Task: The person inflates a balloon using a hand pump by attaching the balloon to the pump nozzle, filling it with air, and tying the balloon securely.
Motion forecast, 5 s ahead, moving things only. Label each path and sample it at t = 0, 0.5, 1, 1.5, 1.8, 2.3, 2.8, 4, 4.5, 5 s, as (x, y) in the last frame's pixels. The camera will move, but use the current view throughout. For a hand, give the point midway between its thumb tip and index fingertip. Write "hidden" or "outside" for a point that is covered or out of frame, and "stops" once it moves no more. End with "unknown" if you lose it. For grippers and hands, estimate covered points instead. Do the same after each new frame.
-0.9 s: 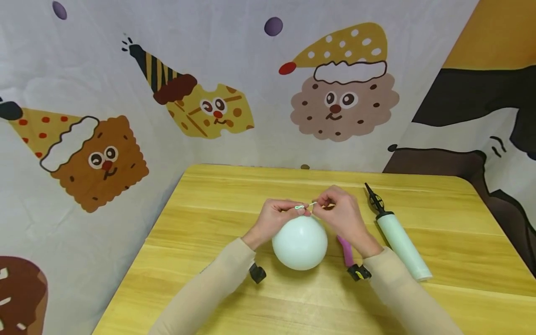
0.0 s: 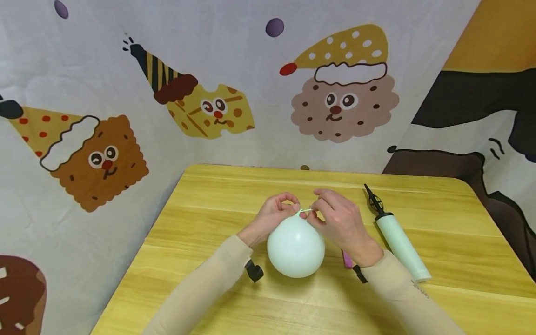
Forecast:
pale green balloon: (296, 248) (285, 255) (282, 259) (284, 259) (285, 260) (286, 257) (287, 254) (291, 245) (291, 227) (290, 227)
left hand: (302, 206) (301, 215) (304, 218) (303, 218) (305, 216) (302, 214) (298, 212) (303, 216) stops
right hand: (314, 210) (310, 217) (307, 222) (306, 219) (305, 222) (301, 219) stops

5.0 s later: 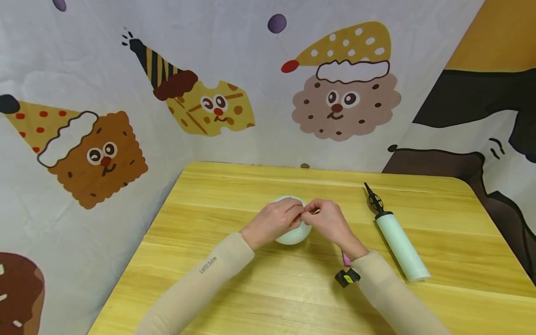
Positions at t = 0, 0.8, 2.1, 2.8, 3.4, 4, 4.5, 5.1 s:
pale green balloon: (291, 225) (290, 221) (291, 211) (299, 215) (298, 205) (280, 201) (246, 191) (232, 189)
left hand: (303, 213) (291, 213) (283, 202) (282, 198) (280, 193) (271, 194) (241, 184) (227, 181)
right hand: (305, 215) (304, 217) (312, 206) (312, 215) (313, 205) (320, 205) (337, 206) unknown

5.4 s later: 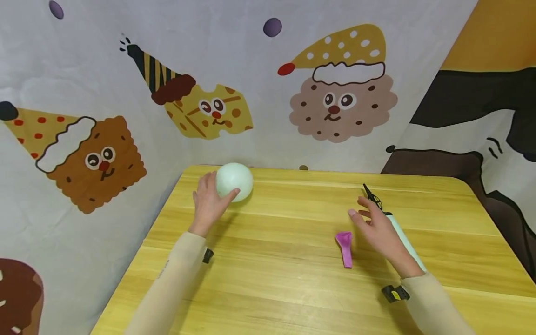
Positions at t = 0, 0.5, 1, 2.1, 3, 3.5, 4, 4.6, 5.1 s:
pale green balloon: (234, 181) (235, 170) stops
pink balloon: (345, 247) (345, 247) (345, 247) (357, 243) (315, 229) (286, 213) (274, 213) (277, 206) (276, 201)
green and black hand pump: (402, 238) (402, 238) (402, 238) (402, 238) (394, 240) (397, 237) (397, 238) (385, 240) (358, 250)
left hand: (227, 182) (242, 185) (306, 215) (349, 252) (320, 230) (294, 208) (285, 203) (287, 196) (285, 191)
right hand: (358, 204) (381, 206) (394, 216) (402, 227) (396, 226) (398, 229) (403, 236) (381, 232) (352, 245)

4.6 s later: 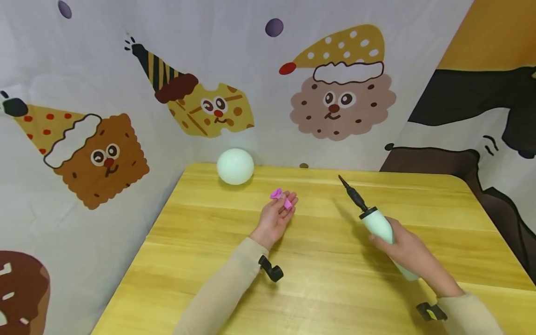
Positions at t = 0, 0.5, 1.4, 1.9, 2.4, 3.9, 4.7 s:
pink balloon: (281, 197) (280, 193) (282, 191) (283, 191) (283, 191) (284, 184) (279, 178)
green and black hand pump: (383, 234) (357, 243) (343, 243) (339, 241) (337, 239) (327, 236) (322, 235)
left hand: (287, 193) (286, 188) (290, 188) (294, 189) (294, 190) (292, 185) (289, 181)
right hand: (380, 228) (351, 240) (338, 243) (334, 241) (331, 239) (321, 233) (316, 233)

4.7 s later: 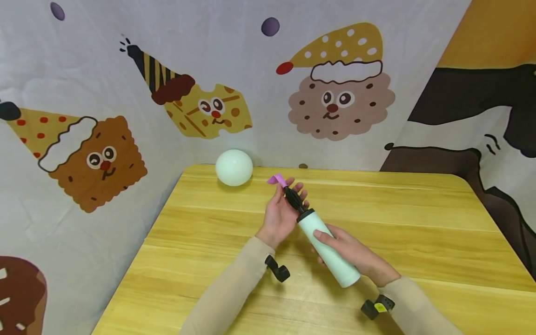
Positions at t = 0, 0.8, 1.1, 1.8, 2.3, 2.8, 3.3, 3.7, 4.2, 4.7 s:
pink balloon: (277, 180) (263, 182) (257, 183) (259, 186) (258, 180) (258, 183) (258, 186) (259, 185) (259, 182) (254, 185)
green and black hand pump: (321, 237) (308, 228) (309, 229) (304, 231) (303, 227) (303, 229) (306, 231) (306, 230) (306, 231) (301, 235)
left hand: (287, 182) (274, 177) (273, 181) (275, 187) (272, 179) (272, 182) (276, 186) (273, 182) (277, 184) (269, 186)
right hand: (315, 235) (312, 244) (313, 244) (308, 245) (307, 242) (307, 242) (309, 244) (311, 244) (309, 243) (305, 250)

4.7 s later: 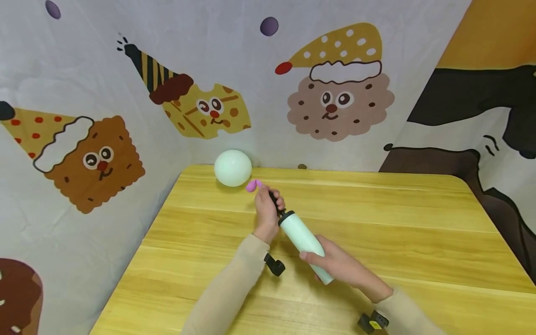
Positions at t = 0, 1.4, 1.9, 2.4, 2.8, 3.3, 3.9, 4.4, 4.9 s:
pink balloon: (253, 185) (234, 165) (241, 168) (239, 167) (230, 166) (246, 173) (223, 168) (245, 167) (228, 157)
green and black hand pump: (300, 236) (299, 241) (300, 243) (294, 236) (303, 252) (295, 238) (301, 252) (292, 236) (302, 250)
left hand: (268, 187) (253, 181) (260, 187) (257, 184) (249, 184) (265, 193) (245, 184) (264, 187) (248, 176)
right hand: (304, 252) (305, 254) (307, 256) (300, 249) (311, 264) (300, 249) (309, 261) (297, 245) (308, 261)

